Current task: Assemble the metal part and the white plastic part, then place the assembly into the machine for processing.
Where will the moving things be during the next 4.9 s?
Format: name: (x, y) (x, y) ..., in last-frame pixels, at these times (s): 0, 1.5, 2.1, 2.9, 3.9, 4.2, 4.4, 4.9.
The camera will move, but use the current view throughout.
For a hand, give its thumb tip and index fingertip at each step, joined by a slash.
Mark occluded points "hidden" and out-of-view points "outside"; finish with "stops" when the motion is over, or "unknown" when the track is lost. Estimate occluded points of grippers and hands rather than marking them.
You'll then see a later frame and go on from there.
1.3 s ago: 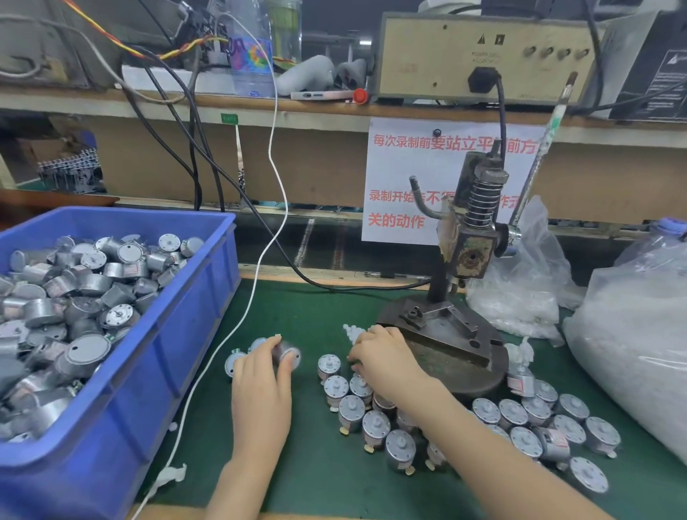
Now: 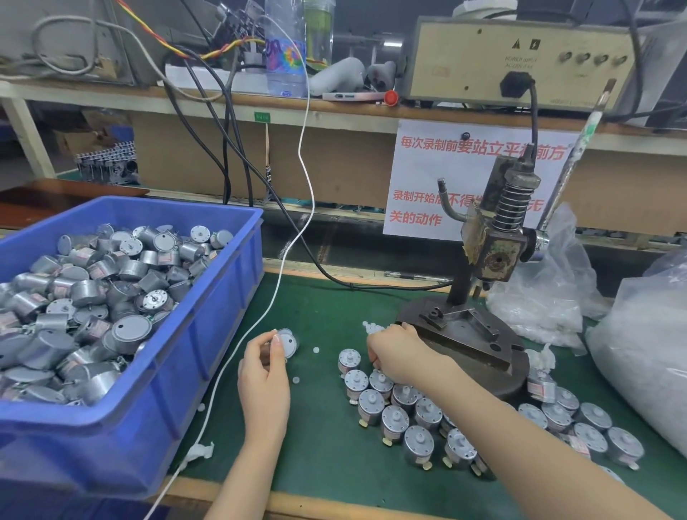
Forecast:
silver cylindrical motor: (284, 344) (279, 344) (277, 344) (297, 350) (308, 393) (302, 398) (304, 395) (310, 389)
silver cylindrical motor: (349, 361) (311, 374) (322, 371) (354, 358) stops
left hand: (274, 336)/(280, 333) (272, 335)/(279, 333) (271, 335)/(279, 333) (293, 338)/(299, 342) (272, 349)/(293, 357) (274, 349)/(295, 359) (277, 351)/(296, 360) (276, 356)/(294, 361)
right hand: (391, 345)/(374, 346) (314, 360)/(313, 352) (333, 370)/(313, 348) (320, 359)/(330, 309) (312, 379)/(305, 351) (305, 383)/(303, 349) (298, 388)/(299, 347) (295, 406)/(302, 360)

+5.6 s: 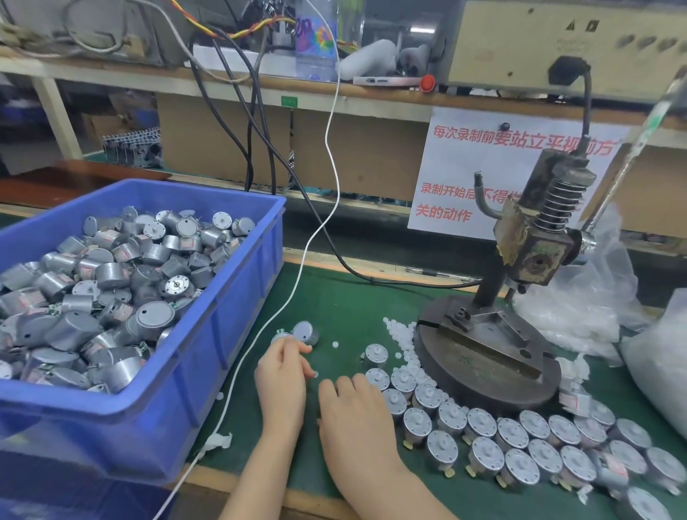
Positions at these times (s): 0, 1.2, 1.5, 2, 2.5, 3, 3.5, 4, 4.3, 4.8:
silver cylindrical motor: hidden (500, 321) (501, 323) (501, 325) (501, 325) (501, 325) (501, 325) (501, 325) (500, 326) (516, 389)
metal press lever: (633, 152) (633, 152) (633, 152) (634, 150) outside outside (673, 153) (649, 145) stops
left hand: (292, 349)/(310, 353) (315, 348)/(323, 364) (313, 351)/(325, 366) (314, 351)/(328, 366) (314, 350)/(329, 365) (315, 350)/(328, 366) (314, 350)/(328, 366) (313, 350)/(328, 363) (308, 348)/(313, 366) (308, 353)/(312, 356)
right hand: (318, 493)/(324, 438) (485, 329)/(490, 314) (482, 323)/(502, 297) (604, 162)/(619, 153) (676, 201)/(675, 220) (670, 203)/(667, 212) (637, 176)/(642, 158) (541, 308)/(537, 302) (490, 323)/(498, 312) (492, 377)/(497, 361)

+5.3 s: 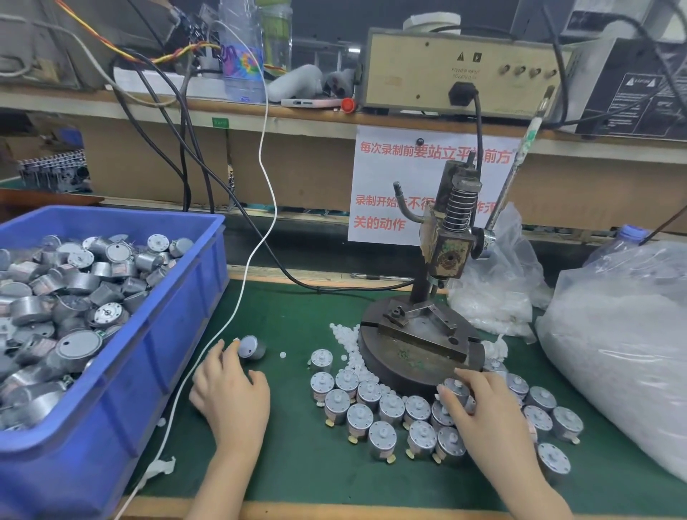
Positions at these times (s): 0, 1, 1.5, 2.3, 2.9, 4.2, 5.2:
silver cylindrical motor: (225, 357) (223, 364) (278, 370) (298, 369) (304, 369) (280, 389) (267, 387)
left hand: (248, 380)/(235, 348) (235, 351)/(215, 342) (276, 355)/(270, 348) (283, 390)/(286, 368) (269, 403)/(271, 395) (259, 399)/(261, 398) (245, 384)/(245, 384)
right hand: (440, 386)/(453, 367) (276, 390)/(270, 365) (267, 378)/(274, 344) (282, 372)/(290, 345) (288, 365)/(299, 338) (280, 374)/(282, 346) (261, 376)/(267, 340)

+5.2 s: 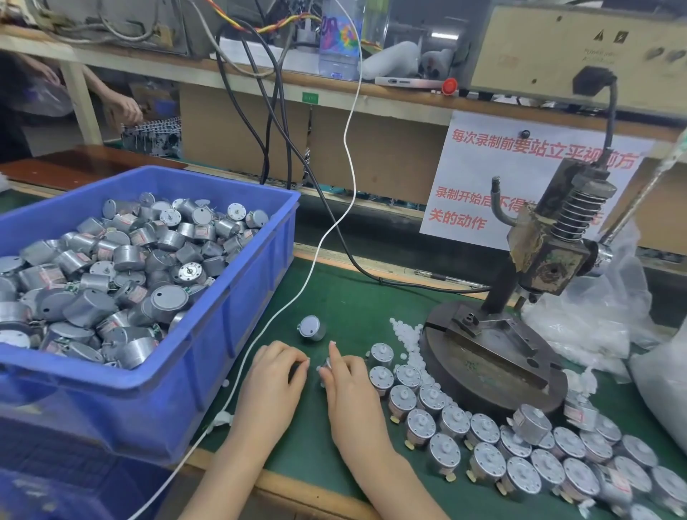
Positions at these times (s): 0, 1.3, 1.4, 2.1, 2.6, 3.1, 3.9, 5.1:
silver cylindrical motor: (326, 371) (416, 335) (436, 333) (506, 336) stops
metal press lever: (651, 184) (651, 184) (651, 184) (651, 184) (651, 184) (651, 184) (685, 156) outside
left hand: (304, 363)/(304, 363) (291, 348)/(298, 344) (290, 347)/(298, 344) (290, 349)/(299, 348) (291, 350)/(300, 348) (292, 353)/(302, 352) (295, 358)/(309, 357) (294, 360)/(303, 360)
right hand: (321, 359)/(330, 324) (422, 314)/(401, 318) (429, 315)/(412, 316) (478, 335)/(500, 325) (488, 333)/(503, 319) (491, 319)/(515, 305) (658, 171)/(671, 137) (685, 175)/outside

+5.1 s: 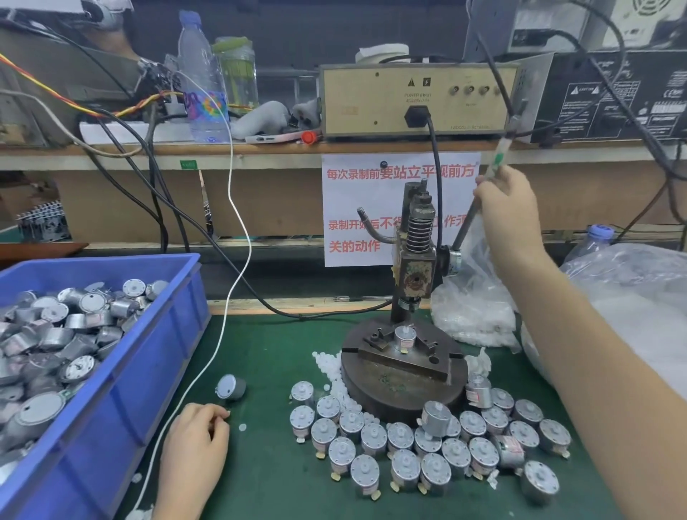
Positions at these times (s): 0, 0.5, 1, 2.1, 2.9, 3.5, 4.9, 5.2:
silver cylindrical motor: (405, 339) (405, 339) (403, 343) (464, 406) stops
silver cylindrical motor: (230, 388) (230, 388) (230, 388) (230, 388) (230, 388) (230, 388) (261, 434) (258, 435)
metal press lever: (486, 180) (472, 175) stops
left hand: (217, 427)/(226, 423) (216, 425)/(227, 421) (215, 426)/(226, 421) (250, 396)/(264, 391) (324, 373)/(331, 382) (264, 464)/(255, 468) (233, 429)/(237, 441) (232, 427)/(237, 438)
right hand: (478, 185)/(483, 160) (425, 318)/(446, 298) (392, 345)/(402, 323) (455, 412)/(458, 382) (370, 406)/(361, 387) (298, 390)/(286, 369) (259, 425)/(255, 391) (255, 427)/(249, 393)

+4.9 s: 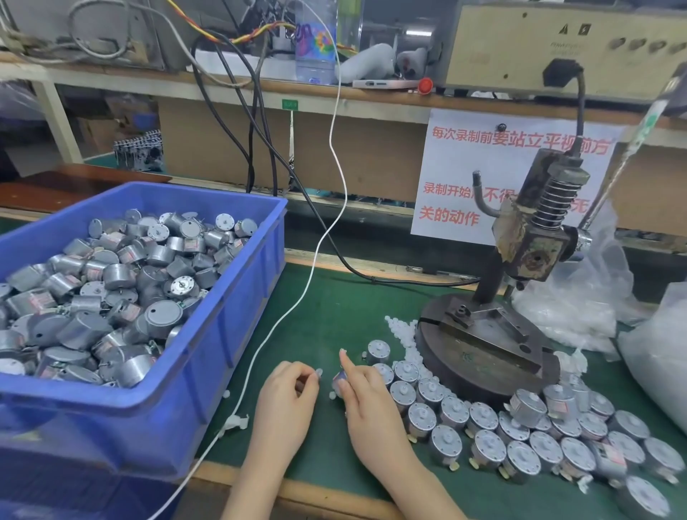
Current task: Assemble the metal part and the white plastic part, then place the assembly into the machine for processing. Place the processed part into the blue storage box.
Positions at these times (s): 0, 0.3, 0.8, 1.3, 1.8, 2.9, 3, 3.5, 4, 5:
silver cylindrical motor: (341, 382) (339, 382) (332, 385) (330, 379) (342, 386) (498, 323) stops
metal press lever: (629, 148) (629, 148) (629, 148) (629, 148) (629, 148) (629, 148) (629, 148) (629, 148) (635, 144) (614, 158)
left hand: (313, 371)/(318, 382) (313, 369)/(317, 380) (310, 372)/(317, 381) (305, 373)/(313, 381) (307, 366)/(312, 375) (327, 366)/(340, 374) (328, 366)/(341, 374) (328, 365)/(341, 375) (331, 366)/(342, 376) (334, 370)/(342, 381)
right hand: (340, 373)/(336, 340) (335, 374)/(330, 341) (325, 381)/(325, 342) (321, 386)/(316, 347) (330, 388)/(340, 368) (476, 321)/(498, 313) (477, 323)/(494, 310) (481, 315)/(499, 306) (574, 218)/(576, 205) (583, 274)/(576, 265)

